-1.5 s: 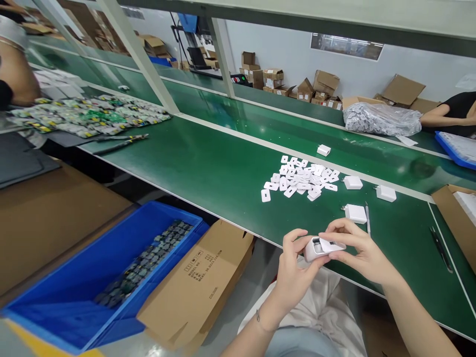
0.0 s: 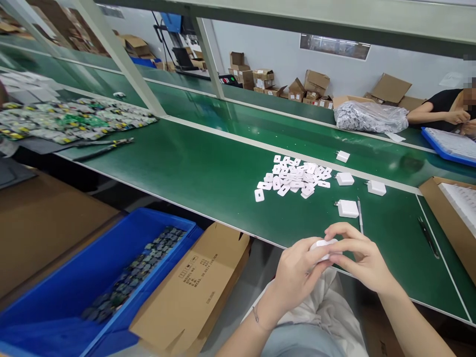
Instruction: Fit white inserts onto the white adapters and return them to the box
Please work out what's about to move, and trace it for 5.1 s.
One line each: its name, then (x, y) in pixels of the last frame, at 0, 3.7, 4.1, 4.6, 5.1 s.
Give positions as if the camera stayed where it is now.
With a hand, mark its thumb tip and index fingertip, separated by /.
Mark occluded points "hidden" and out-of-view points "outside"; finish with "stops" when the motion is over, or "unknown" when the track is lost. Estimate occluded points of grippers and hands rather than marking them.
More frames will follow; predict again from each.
white power adapter: (343, 156) (354, 184) (290, 217) (279, 238) (303, 233)
white slotted insert: hidden hidden hidden (322, 180) (336, 234)
left hand: (326, 261)/(331, 250) (299, 221)/(299, 206) (298, 221)/(290, 207) (294, 231)/(282, 220) (309, 237)/(301, 218)
right hand: (330, 255)/(322, 256) (357, 188)/(350, 169) (315, 187)/(310, 180) (325, 178)/(317, 176) (325, 237)/(325, 211)

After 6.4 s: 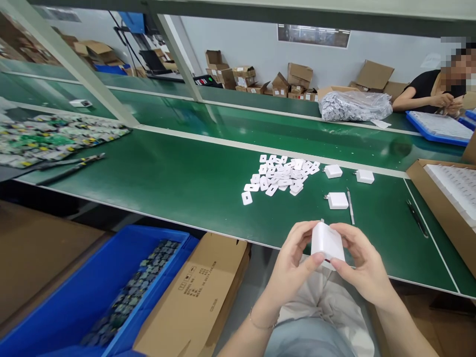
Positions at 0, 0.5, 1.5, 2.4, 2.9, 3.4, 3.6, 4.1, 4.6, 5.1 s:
white power adapter: (327, 242) (332, 240) (331, 233) (373, 229) outside (473, 208) hidden hidden hidden hidden
white slotted insert: (332, 259) (335, 259) (332, 246) (378, 240) hidden hidden hidden hidden hidden hidden
white power adapter: (338, 200) (338, 200) (338, 200) (338, 200) (338, 200) (338, 200) (338, 200) (290, 230) (279, 230) (297, 240)
white slotted insert: hidden hidden hidden hidden hidden hidden hidden hidden (289, 187) (289, 231)
left hand: (321, 256)/(319, 225) (323, 256)/(321, 223) (322, 240)/(321, 223) (323, 217)/(332, 215) unknown
right hand: (330, 260)/(330, 230) (340, 258)/(332, 240) (341, 244)/(334, 233) (371, 236)/(381, 209) (475, 231)/outside (458, 209)/(465, 206) (351, 213)/(345, 192) (290, 232)/(262, 215) (294, 185)/(290, 188) (289, 224)/(276, 221)

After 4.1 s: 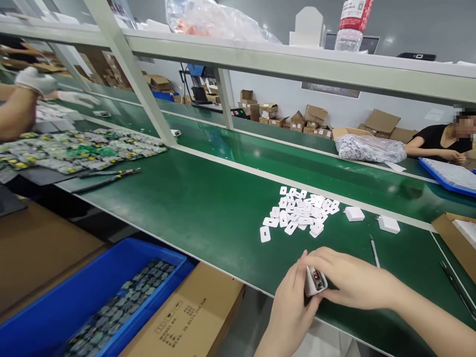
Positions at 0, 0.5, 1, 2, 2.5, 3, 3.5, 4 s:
white power adapter: (315, 281) (304, 282) (329, 301) (352, 322) (353, 284) (374, 304) (362, 288) (352, 304)
white slotted insert: hidden (314, 227) (337, 300) (371, 334) (371, 314) (401, 336) (365, 303) (349, 308)
left hand: (315, 287)/(313, 255) (310, 295)/(298, 261) (340, 322)/(324, 270) (349, 333)/(375, 356) (370, 316)/(328, 271) (393, 339)/(356, 311) (368, 304)/(338, 273) (334, 247)/(334, 238)
right hand: (323, 290)/(296, 265) (321, 227)/(314, 228) (334, 287)/(323, 283) (364, 326)/(334, 283) (379, 310)/(358, 269) (439, 307)/(373, 293) (423, 293)/(381, 261) (368, 321)/(362, 296)

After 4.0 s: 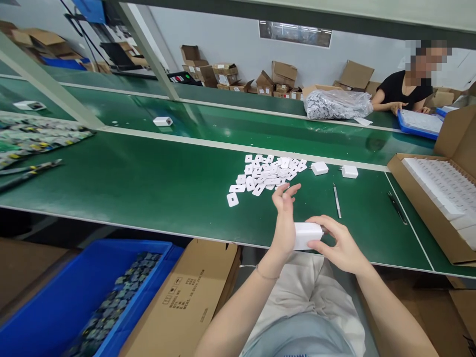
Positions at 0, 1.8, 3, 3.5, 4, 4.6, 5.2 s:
white power adapter: (350, 172) (350, 172) (283, 218) (284, 219) (287, 219) (291, 221) (304, 211)
white slotted insert: hidden hidden hidden (268, 183) (272, 207) (280, 214) (301, 215)
left hand: (277, 192)/(287, 189) (245, 192)/(259, 196) (273, 214)/(265, 200) (271, 215)/(264, 199) (281, 221)/(274, 201) (283, 223)/(279, 203) (300, 221)/(281, 198)

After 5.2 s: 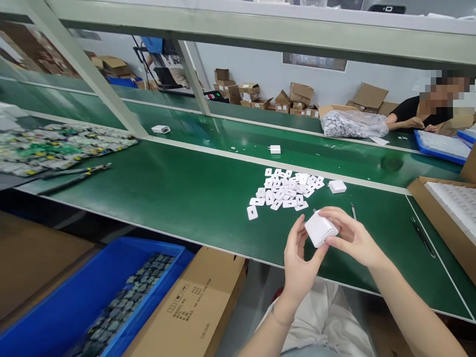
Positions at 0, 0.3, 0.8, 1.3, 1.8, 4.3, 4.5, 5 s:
white power adapter: (321, 229) (338, 240) (354, 247) (356, 249) (347, 238) hidden hidden hidden
white slotted insert: (326, 237) (350, 254) (377, 266) (383, 270) (355, 251) hidden hidden hidden
white power adapter: (275, 149) (275, 149) (275, 149) (275, 149) (275, 149) (349, 164) (341, 164) (282, 244)
left hand: (324, 244)/(305, 217) (346, 255)/(325, 222) (358, 267)/(340, 233) (360, 270)/(353, 245) (349, 247)/(325, 222) unknown
right hand: (327, 236)/(319, 217) (355, 218)/(336, 228) (404, 236)/(361, 245) (435, 241)/(368, 241) (374, 243)/(360, 216) (350, 167)/(347, 162) (341, 168)/(338, 162) (288, 213)/(278, 203)

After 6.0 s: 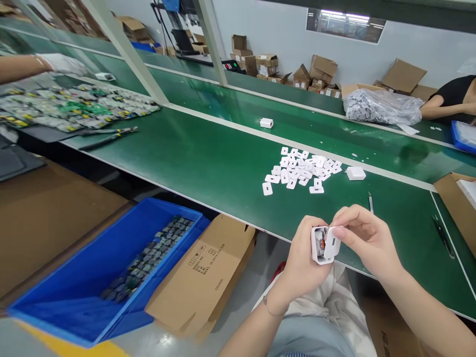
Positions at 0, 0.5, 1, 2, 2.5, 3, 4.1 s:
white power adapter: (321, 245) (328, 252) (329, 245) (344, 248) (351, 249) (349, 206) (310, 234)
white slotted insert: (332, 243) (331, 252) (332, 245) (346, 247) (353, 248) hidden (301, 327)
left hand: (327, 252)/(326, 235) (335, 252)/(335, 241) (328, 251)/(331, 242) (352, 247)/(360, 229) (364, 259)/(364, 245) (355, 216)/(352, 208) (324, 246)/(326, 229)
right hand: (330, 231)/(331, 232) (329, 240)/(328, 237) (333, 249)/(323, 228) (320, 272)/(300, 238) (390, 204)/(367, 190) (369, 239)/(367, 225) (313, 321)/(311, 323)

